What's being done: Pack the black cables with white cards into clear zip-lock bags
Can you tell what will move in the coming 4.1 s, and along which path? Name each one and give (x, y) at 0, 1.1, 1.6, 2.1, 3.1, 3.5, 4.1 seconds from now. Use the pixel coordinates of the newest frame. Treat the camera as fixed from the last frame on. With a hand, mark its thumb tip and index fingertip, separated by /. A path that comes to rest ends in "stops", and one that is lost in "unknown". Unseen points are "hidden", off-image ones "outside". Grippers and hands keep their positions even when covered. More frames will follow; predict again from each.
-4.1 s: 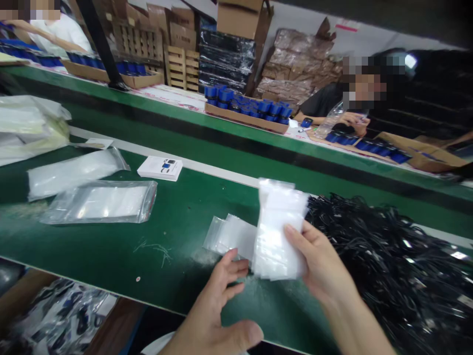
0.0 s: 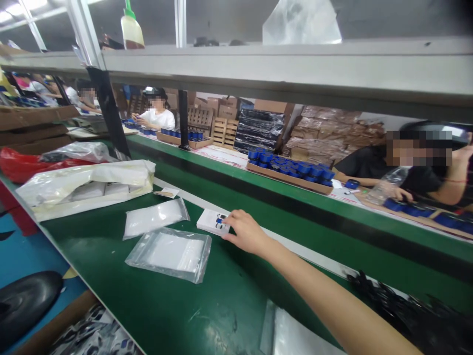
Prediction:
bunch of white printed cards: hidden (211, 219) (211, 220) (227, 236) outside outside outside
right hand: (225, 235)/(224, 224) (215, 229)/(214, 223) (214, 228)/(214, 222) (241, 234)/(237, 242) outside outside outside

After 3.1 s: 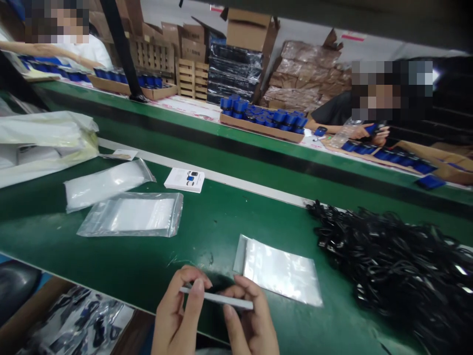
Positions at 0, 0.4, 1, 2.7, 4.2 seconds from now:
bunch of white printed cards: (217, 298) (217, 298) (229, 302) (271, 336) (267, 319)
left hand: (201, 276)/(207, 284) (203, 275)/(199, 265) (204, 286)/(204, 257) (261, 341)/(282, 304) (275, 299)/(259, 291)
right hand: (230, 301)/(233, 279) (234, 302)/(235, 283) (238, 301)/(231, 301) (288, 330)/(271, 339) (284, 305)/(274, 345)

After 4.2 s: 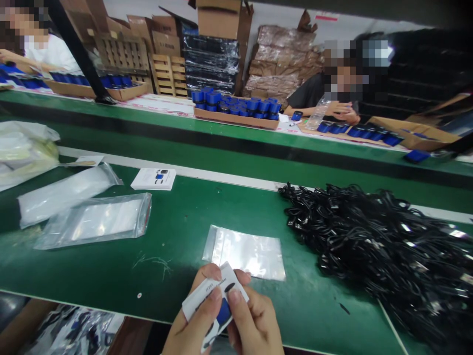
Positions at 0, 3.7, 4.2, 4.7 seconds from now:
left hand: (220, 281)/(215, 276) (222, 295)/(211, 292) (215, 290)/(204, 290) (208, 292)/(208, 257)
right hand: (229, 285)/(226, 323) (228, 296)/(225, 334) (215, 324)/(206, 351) unknown

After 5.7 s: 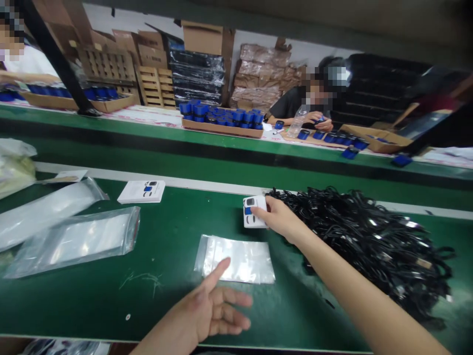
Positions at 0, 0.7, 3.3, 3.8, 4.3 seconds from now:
single clear zip-lock bag: hidden hidden (226, 304) (213, 285) (200, 266)
left hand: (203, 280)/(229, 260) (223, 285)/(226, 280) unknown
right hand: (249, 211)/(249, 210) (269, 239)/(266, 244) (245, 307)/(239, 332) (257, 208)/(256, 218) (270, 220)/(267, 229)

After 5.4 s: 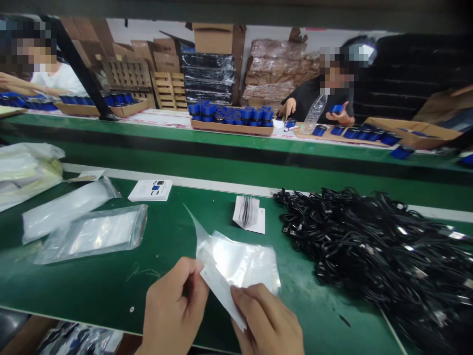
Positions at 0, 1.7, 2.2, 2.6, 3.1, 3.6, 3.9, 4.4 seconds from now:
single clear zip-lock bag: (209, 256) hidden (204, 287) (205, 292) (211, 293) (216, 293) (213, 294) (223, 309)
single white printed card: (223, 291) hidden (192, 284) (199, 290) (206, 292) (214, 296) (212, 298) (216, 308)
coiled black cable: hidden (393, 254) (246, 304) (242, 303) (228, 306) (221, 300) (218, 300) (222, 310)
right hand: (241, 301)/(227, 297) (402, 247)/(392, 228) (271, 307)/(267, 302) (265, 319)/(260, 319) (248, 321)/(241, 312) (241, 309)/(239, 319) (237, 310)/(231, 317) (238, 298)/(235, 313)

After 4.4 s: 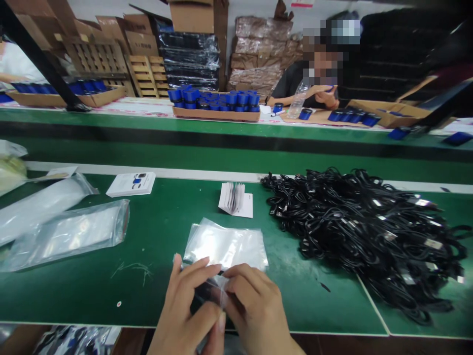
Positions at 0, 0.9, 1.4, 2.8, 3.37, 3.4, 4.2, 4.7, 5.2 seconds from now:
single clear zip-lock bag: (210, 293) (214, 308) (227, 307) (215, 302) (216, 311) (216, 311) (158, 348) hidden hidden
single white printed card: (203, 292) (212, 310) (227, 313) (215, 311) (215, 317) (215, 317) outside hidden hidden
coiled black cable: (208, 294) (214, 312) (228, 313) (215, 313) (216, 317) (216, 317) outside hidden hidden
left hand: (210, 308)/(216, 323) (207, 279)/(210, 290) (208, 282)/(210, 291) (208, 282)/(216, 280) (209, 284)/(208, 304) (209, 285)/(209, 304) (163, 312)/(160, 339) unknown
right hand: (223, 281)/(221, 295) (227, 294)/(234, 307) (238, 278)/(240, 294) (227, 294)/(215, 291) (227, 286)/(231, 306) (225, 285)/(229, 305) (213, 287)/(209, 268) (228, 258)/(220, 248) (239, 199)/(239, 207)

